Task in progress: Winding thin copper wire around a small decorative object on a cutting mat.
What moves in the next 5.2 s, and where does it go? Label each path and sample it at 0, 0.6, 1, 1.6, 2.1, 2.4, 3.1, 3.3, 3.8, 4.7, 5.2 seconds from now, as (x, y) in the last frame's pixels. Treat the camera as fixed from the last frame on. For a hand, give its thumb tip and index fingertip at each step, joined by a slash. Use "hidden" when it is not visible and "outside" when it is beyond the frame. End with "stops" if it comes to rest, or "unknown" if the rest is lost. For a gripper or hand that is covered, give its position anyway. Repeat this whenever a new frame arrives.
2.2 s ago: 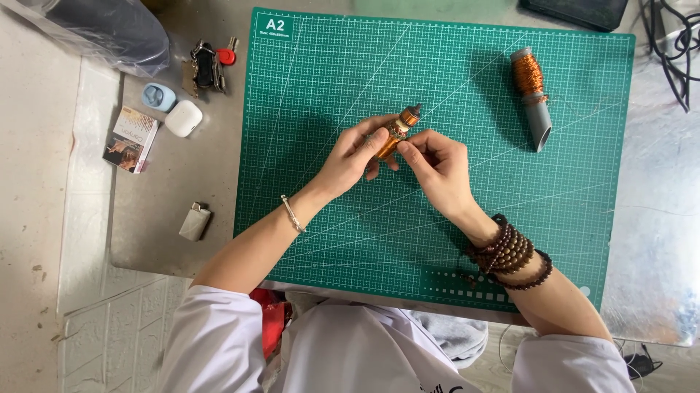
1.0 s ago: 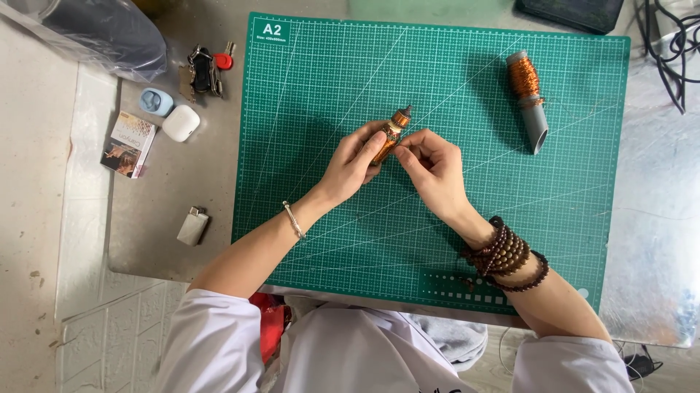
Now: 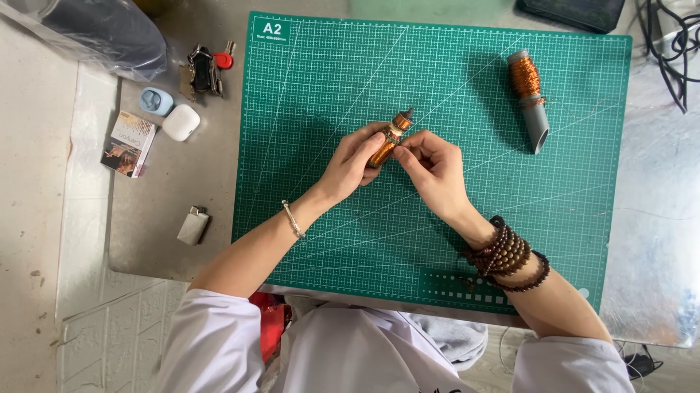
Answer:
left hand: (381, 137)/(402, 130) (379, 138)/(402, 131) (383, 138)/(402, 129) (393, 146)/(404, 132) (397, 144)/(404, 128) (397, 145)/(404, 129) (389, 142)/(400, 129) (386, 139)/(399, 129) (376, 136)/(397, 128) stops

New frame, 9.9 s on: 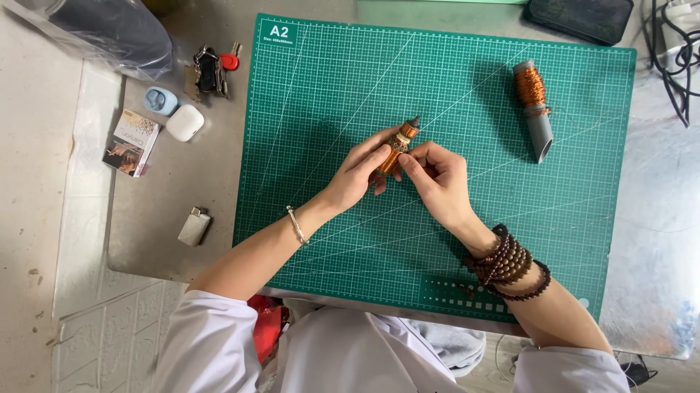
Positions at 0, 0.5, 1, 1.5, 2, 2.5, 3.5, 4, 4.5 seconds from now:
left hand: (387, 149)/(407, 129) (388, 152)/(407, 137) (383, 151)/(406, 141) (386, 160)/(404, 149) (384, 149)/(407, 143) (385, 144)/(411, 149) (387, 146)/(408, 139) (383, 150)/(405, 143) (380, 148)/(402, 142)

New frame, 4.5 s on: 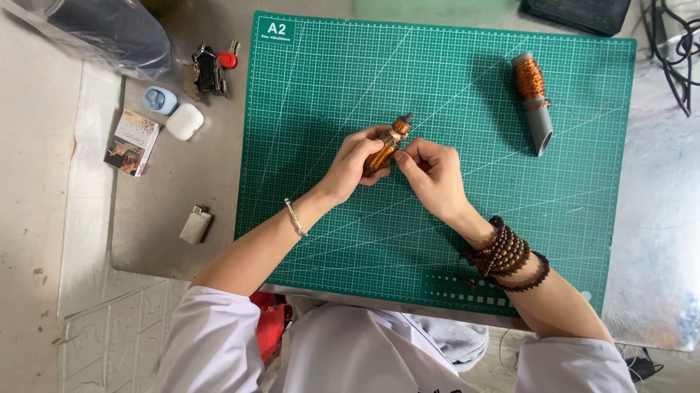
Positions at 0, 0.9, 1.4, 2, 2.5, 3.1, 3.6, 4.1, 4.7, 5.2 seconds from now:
left hand: (379, 144)/(401, 137) (378, 147)/(394, 139) (382, 150)/(397, 146) (382, 149)/(398, 149) (382, 152)/(397, 153) (389, 141)/(409, 132) (390, 147)/(403, 127) (388, 143)/(404, 127) (389, 141)/(407, 129) (388, 142)/(408, 133)

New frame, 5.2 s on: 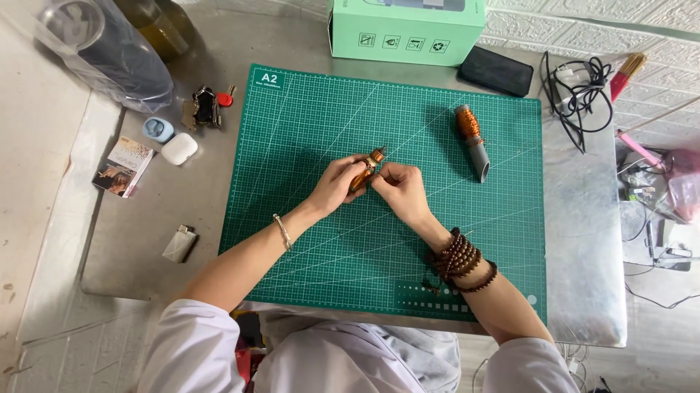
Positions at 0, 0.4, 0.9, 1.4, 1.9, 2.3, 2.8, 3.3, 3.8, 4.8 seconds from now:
left hand: (363, 165)/(380, 160) (362, 163)/(379, 161) (362, 163)/(378, 164) (372, 166)/(381, 167) (372, 169)/(375, 150) (365, 163)/(375, 155) (359, 156)/(376, 150) (357, 156)/(375, 148) (352, 155)/(369, 147) (358, 165)/(373, 158)

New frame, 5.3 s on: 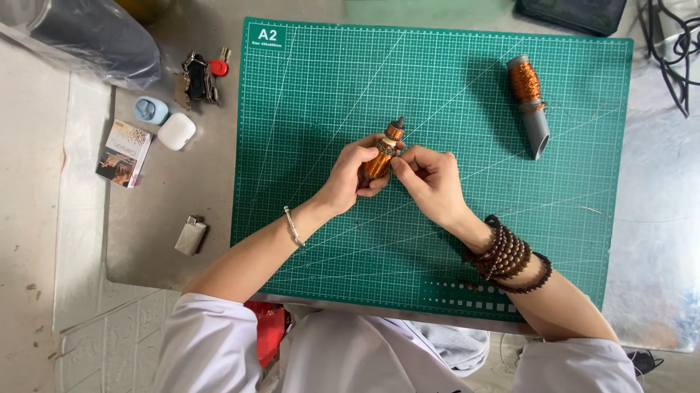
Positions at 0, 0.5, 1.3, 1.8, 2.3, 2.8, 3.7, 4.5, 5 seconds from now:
left hand: (376, 151)/(398, 143) (371, 155)/(397, 146) (384, 145)/(400, 123) (384, 151)/(400, 132) (380, 149)/(402, 139) (379, 146)/(402, 153) (382, 152)/(403, 136) (390, 155)/(407, 140) (387, 152)/(404, 135)

